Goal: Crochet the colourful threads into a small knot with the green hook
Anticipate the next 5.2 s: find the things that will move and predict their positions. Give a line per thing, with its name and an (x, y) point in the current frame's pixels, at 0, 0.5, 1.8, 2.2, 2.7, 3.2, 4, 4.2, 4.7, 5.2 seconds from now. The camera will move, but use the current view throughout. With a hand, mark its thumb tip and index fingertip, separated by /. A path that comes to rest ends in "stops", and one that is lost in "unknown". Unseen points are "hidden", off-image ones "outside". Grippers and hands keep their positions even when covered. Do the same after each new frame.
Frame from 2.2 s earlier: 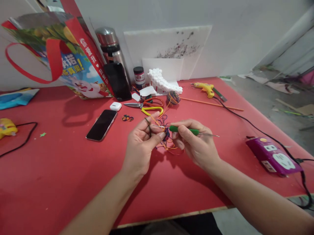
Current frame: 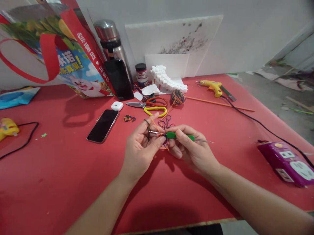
green-handled crochet hook: (180, 136) (181, 137) (199, 138) (200, 137) (197, 136) (183, 133) (180, 134) stops
colourful thread crochet piece: (164, 138) (165, 137) (162, 142) (162, 146) (165, 147) (165, 136) stops
left hand: (167, 135)/(161, 115) (169, 132)/(156, 113) (169, 141)/(161, 118) (170, 144)/(166, 121) (173, 145)/(167, 121) (167, 133)/(156, 114) (173, 136)/(161, 116) (176, 138)/(162, 116) (165, 137)/(160, 115) (165, 133)/(162, 117)
right hand: (175, 130)/(169, 132) (175, 131)/(169, 132) (190, 133)/(182, 134) (193, 129)/(186, 134) (192, 128)/(184, 136) (181, 124)/(177, 134) (182, 124)/(172, 130) (181, 124)/(173, 130) (179, 127)/(170, 127) (179, 126)/(170, 126)

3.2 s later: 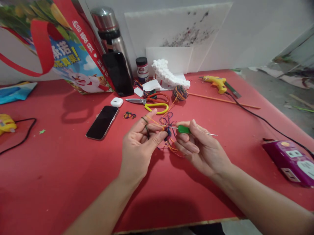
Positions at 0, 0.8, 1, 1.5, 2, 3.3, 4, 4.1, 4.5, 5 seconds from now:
green-handled crochet hook: (187, 131) (183, 131) (183, 130) (180, 132) (181, 131) (185, 137) (184, 135) (184, 134) (185, 138) (192, 140)
colourful thread crochet piece: (167, 134) (170, 134) (169, 133) (166, 135) (168, 133) (169, 138) (167, 136) (167, 136) (168, 142) (173, 140)
left hand: (169, 130)/(157, 110) (175, 134)/(163, 113) (179, 135)/(164, 113) (166, 134)/(162, 112) (167, 130)/(164, 114) (173, 133)/(159, 111) (171, 134)/(162, 115) (171, 135)/(162, 114) (175, 143)/(168, 113) (176, 141)/(167, 113)
right hand: (185, 121)/(180, 132) (186, 121)/(175, 127) (185, 121)/(176, 127) (182, 124)/(172, 124) (183, 123)/(172, 123) (180, 133)/(171, 126) (183, 130)/(172, 124) (183, 128)/(172, 125) (175, 136)/(173, 134) (177, 136)/(175, 131)

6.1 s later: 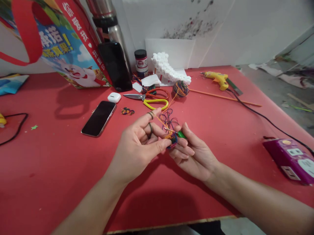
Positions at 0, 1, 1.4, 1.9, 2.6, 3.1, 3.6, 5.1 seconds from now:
green-handled crochet hook: (183, 135) (203, 134) (205, 135) (206, 137) (207, 142) (208, 142) (208, 142) (207, 149)
colourful thread crochet piece: (172, 140) (174, 153) (172, 152) (171, 150) (169, 146) (171, 146) (171, 147) (169, 143)
left hand: (174, 137)/(164, 110) (175, 149)/(174, 116) (174, 147)/(174, 114) (171, 147)/(173, 114) (169, 143)/(167, 115) (170, 142)/(168, 115) (170, 144)/(172, 132) (172, 138)/(165, 113)
right hand: (180, 122)/(178, 130) (192, 122)/(186, 140) (193, 121)/(187, 140) (190, 122)/(186, 141) (191, 129)/(183, 144) (192, 129)/(184, 144) (193, 131)/(184, 143) (189, 140)/(176, 147)

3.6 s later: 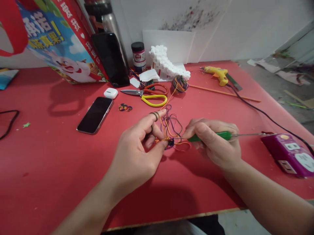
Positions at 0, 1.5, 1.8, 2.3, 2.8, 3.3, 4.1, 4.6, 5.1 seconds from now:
green-handled crochet hook: (209, 137) (207, 144) (206, 147) (201, 146) (202, 147) (198, 152) (191, 158) (184, 160) (196, 156)
colourful thread crochet piece: (169, 143) (167, 139) (167, 138) (164, 134) (164, 136) (167, 138) (164, 136) (164, 132) (162, 132)
left hand: (168, 140)/(171, 127) (171, 134)/(163, 109) (166, 133)/(162, 107) (164, 130)/(157, 105) (162, 131)/(159, 105) (171, 133)/(162, 107) (172, 132)/(160, 112) (161, 127)/(158, 94) (159, 125)/(166, 94)
right hand: (192, 126)/(183, 139) (188, 135)/(175, 143) (186, 138)/(173, 145) (186, 139)/(171, 140) (185, 139)/(171, 143) (181, 150)/(168, 143) (172, 151)/(166, 141) (169, 149)/(163, 138) (176, 146)/(170, 144)

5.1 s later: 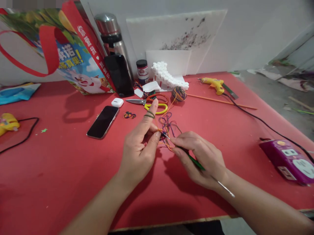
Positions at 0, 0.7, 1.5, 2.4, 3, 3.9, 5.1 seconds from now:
green-handled crochet hook: (191, 157) (205, 136) (199, 140) (191, 142) (191, 136) (192, 136) (192, 146)
colourful thread crochet piece: (162, 136) (170, 150) (173, 150) (167, 141) (166, 137) (169, 137) (168, 142)
left hand: (160, 131)/(165, 105) (168, 146)/(189, 127) (177, 143)/(179, 119) (174, 135)/(166, 114) (168, 130)/(162, 111) (170, 132)/(162, 112) (174, 135)/(162, 109)
right hand: (175, 149)/(169, 146) (184, 134)/(192, 142) (189, 139)/(184, 144) (183, 140)/(179, 139) (183, 131)/(180, 131) (184, 132)/(179, 131) (183, 143)/(176, 139)

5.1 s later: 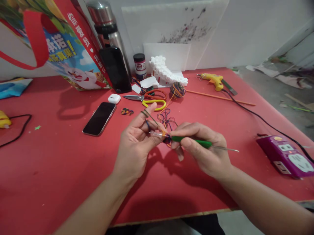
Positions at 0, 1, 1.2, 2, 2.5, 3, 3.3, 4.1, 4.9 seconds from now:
green-handled crochet hook: (191, 142) (189, 131) (187, 136) (187, 136) (186, 139) (188, 144) (189, 139) (203, 135) (206, 130)
colourful thread crochet piece: (166, 138) (167, 131) (166, 133) (167, 132) (169, 135) (170, 138) (166, 134) (163, 137) (164, 145)
left hand: (172, 130)/(160, 105) (170, 129)/(157, 106) (169, 128)/(153, 104) (174, 129)/(156, 107) (175, 131)/(158, 108) (178, 133)/(160, 105) (170, 130)/(154, 102) (169, 136)/(158, 106) (172, 140)/(169, 111)
right hand: (181, 138)/(174, 135) (185, 124)/(174, 122) (177, 131)/(169, 126) (179, 134)/(172, 125) (175, 137)/(169, 126) (176, 150)/(167, 132) (181, 138)/(169, 128) (194, 131)/(183, 129) (202, 123)/(189, 129)

